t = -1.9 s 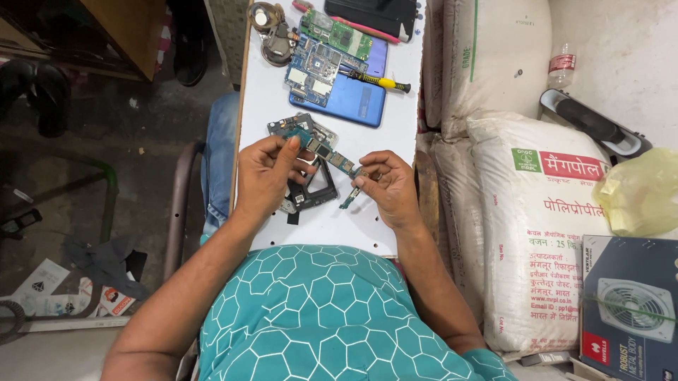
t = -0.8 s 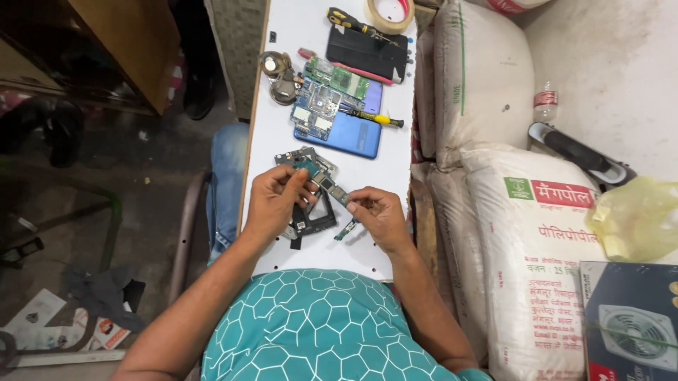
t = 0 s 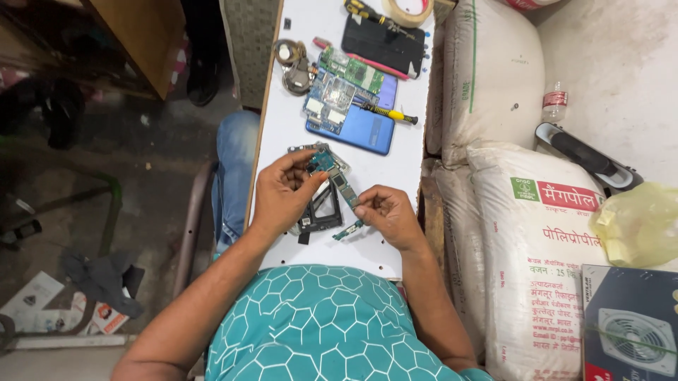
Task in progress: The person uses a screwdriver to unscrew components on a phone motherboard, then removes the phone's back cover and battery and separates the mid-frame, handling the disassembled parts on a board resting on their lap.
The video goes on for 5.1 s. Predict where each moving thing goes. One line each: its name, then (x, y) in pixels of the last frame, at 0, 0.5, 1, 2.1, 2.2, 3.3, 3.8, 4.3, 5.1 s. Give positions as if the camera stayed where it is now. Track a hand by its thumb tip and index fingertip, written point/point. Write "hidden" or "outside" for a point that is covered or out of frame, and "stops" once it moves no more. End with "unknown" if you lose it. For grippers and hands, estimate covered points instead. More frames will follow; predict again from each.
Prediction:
long teal phone motherboard: (339, 183) (365, 167) (379, 169) (325, 186) (322, 182) (319, 181) (324, 181) stops
black phone mid-frame: (321, 197) (312, 188) (324, 184) (335, 181) (333, 178) (331, 171) (334, 171) (334, 173) (333, 167)
left hand: (328, 176)/(320, 153) (306, 197)/(290, 140) (321, 166)/(313, 134) (317, 162)/(319, 136) (318, 160)/(320, 134) (306, 159)/(309, 135) (315, 167)/(312, 135) (318, 167)/(310, 133) (317, 169)/(307, 130)
right hand: (357, 210)/(358, 204) (374, 188)/(375, 188) (371, 207)/(385, 204) (326, 215)/(336, 205) (326, 214)/(336, 202) (334, 213)/(340, 189) (338, 209)/(343, 190) (341, 211)/(345, 192) (342, 203)/(347, 189)

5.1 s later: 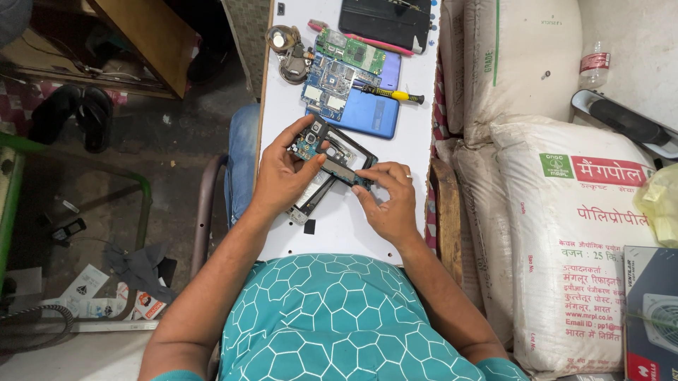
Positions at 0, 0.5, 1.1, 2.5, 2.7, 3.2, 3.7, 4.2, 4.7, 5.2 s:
left hand: (325, 158)/(313, 118) (324, 157)/(312, 117) (324, 158)/(311, 117) (303, 142)/(311, 121) (302, 143)/(309, 121) (305, 146)/(288, 106) (338, 167)/(349, 160) (330, 168)/(341, 150) (335, 174)/(340, 151) (337, 179)/(339, 150)
right hand: (353, 190)/(358, 176) (354, 188)/(359, 172) (353, 187)/(359, 172) (352, 186)/(355, 171) (360, 184)/(373, 159) (374, 179)/(394, 138) (376, 182)/(388, 142) (357, 199)/(384, 142) (359, 197)/(381, 145) (356, 191)/(373, 162)

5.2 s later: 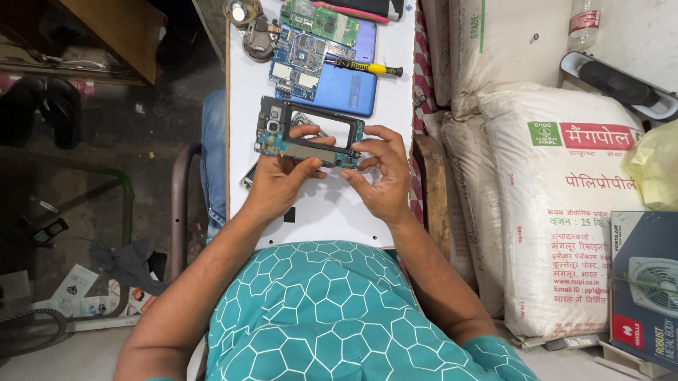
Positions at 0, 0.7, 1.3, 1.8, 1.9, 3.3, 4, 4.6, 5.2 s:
long teal phone motherboard: (304, 151) (310, 156) (312, 148) (317, 161) (317, 162) (323, 137) (326, 130) (350, 131) (371, 132)
black phone mid-frame: (311, 131) (313, 134) (333, 144) (336, 168) (336, 169) (343, 134) (343, 127) (366, 131) (386, 132)
silver phone body with battery: (261, 170) (261, 170) (261, 170) (261, 170) (261, 170) (261, 170) (261, 170) (290, 151) (277, 157)
left hand: (318, 162)/(318, 131) (322, 164)/(318, 129) (314, 152)/(329, 144) (322, 161)/(333, 164) (323, 164)/(334, 165) (332, 163)/(324, 169) (333, 165)/(330, 153) (306, 164)/(299, 131) (304, 192)/(284, 132)
right hand: (340, 174)/(355, 142) (339, 168)/(343, 152) (354, 162)/(363, 144) (360, 155)/(369, 125) (360, 156)/(369, 126) (338, 186)/(371, 115) (372, 155)/(369, 112) (373, 153)/(370, 117) (391, 162)/(394, 112)

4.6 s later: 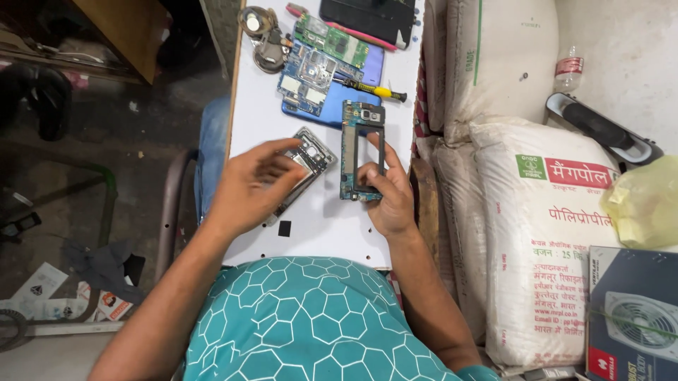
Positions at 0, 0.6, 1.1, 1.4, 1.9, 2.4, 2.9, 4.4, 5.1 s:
long teal phone motherboard: (349, 149) (368, 152) (370, 152) (361, 150) (357, 144) (357, 141) (355, 139) (381, 139) (375, 141)
black phone mid-frame: (364, 150) (383, 153) (387, 156) (376, 154) (372, 147) (371, 145) (369, 142) (398, 143) (393, 145)
silver phone body with battery: (300, 167) (288, 171) (287, 175) (289, 175) (292, 174) (301, 183) (307, 194) (324, 185) (319, 190)
left hand: (303, 178)/(299, 144) (298, 205)/(284, 144) (297, 204)/(281, 160) (297, 200)/(272, 162) (300, 192)/(274, 153) (285, 182)/(301, 147) (285, 199)/(313, 176) (312, 202)/(319, 165) (307, 212)/(322, 175)
right hand: (369, 172)/(369, 137) (386, 182)/(392, 135) (385, 192)/(393, 135) (372, 178)/(380, 134) (372, 164)/(376, 129) (369, 165)/(375, 126) (367, 161)/(374, 124) (397, 169)/(398, 124) (389, 167)/(391, 127)

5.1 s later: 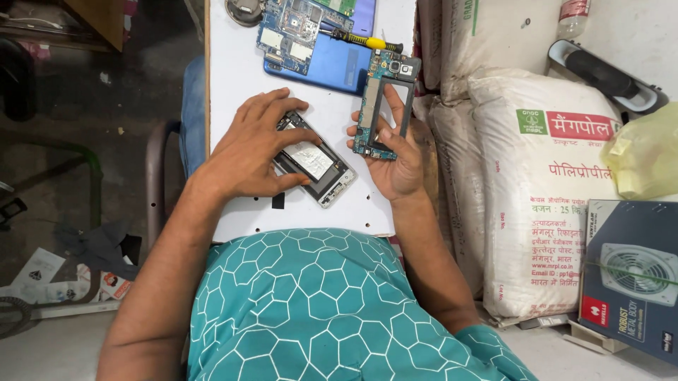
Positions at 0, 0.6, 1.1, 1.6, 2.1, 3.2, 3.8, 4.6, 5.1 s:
left hand: (301, 182)/(314, 143) (301, 177)/(301, 140) (303, 192)/(312, 144) (290, 172)/(292, 138) (295, 175)/(300, 144) (303, 187)/(308, 155) (299, 186)/(305, 155) (284, 199)/(271, 116) (284, 192)/(273, 118)
right hand: (385, 130)/(386, 85) (380, 134)/(376, 88) (381, 134)/(377, 90) (394, 135)/(388, 86) (384, 134)/(380, 90) (375, 136)/(376, 90) (372, 137)/(375, 91) (412, 130)/(381, 89) (415, 134)/(388, 84)

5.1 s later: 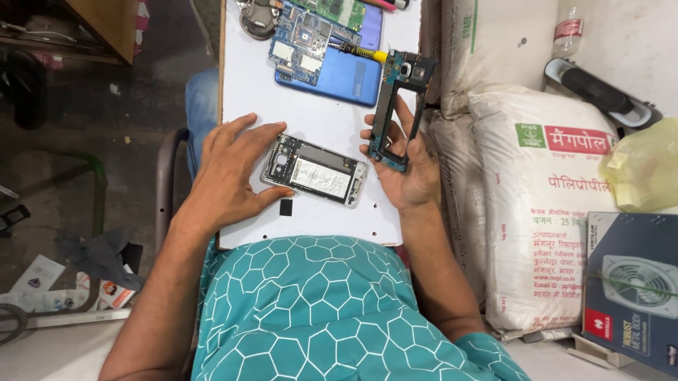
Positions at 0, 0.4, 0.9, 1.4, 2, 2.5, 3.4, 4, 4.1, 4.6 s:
black phone mid-frame: (404, 111) (396, 114) (328, 164) (327, 166) (321, 164) (330, 156) (331, 144) (325, 136) (326, 139) (324, 144)
silver phone body with battery: (315, 170) (315, 170) (326, 171) (328, 171) (323, 170) (330, 163) (332, 149) (326, 141) (326, 144) (325, 149)
left hand: (289, 199)/(281, 127) (293, 199)/(283, 128) (299, 195)/(285, 121) (301, 194)/(292, 130) (301, 182)/(292, 134) (315, 139)/(308, 107) (301, 125)/(307, 90) (279, 127)/(284, 101) (279, 131)/(285, 104) (312, 153)/(289, 105)
right hand: (418, 144)/(392, 96) (434, 134)/(383, 114) (340, 199)/(346, 145) (340, 200)/(343, 144) (328, 196)/(325, 157) (331, 187)/(329, 150) (332, 173)/(341, 129) (371, 141)/(368, 119) stops

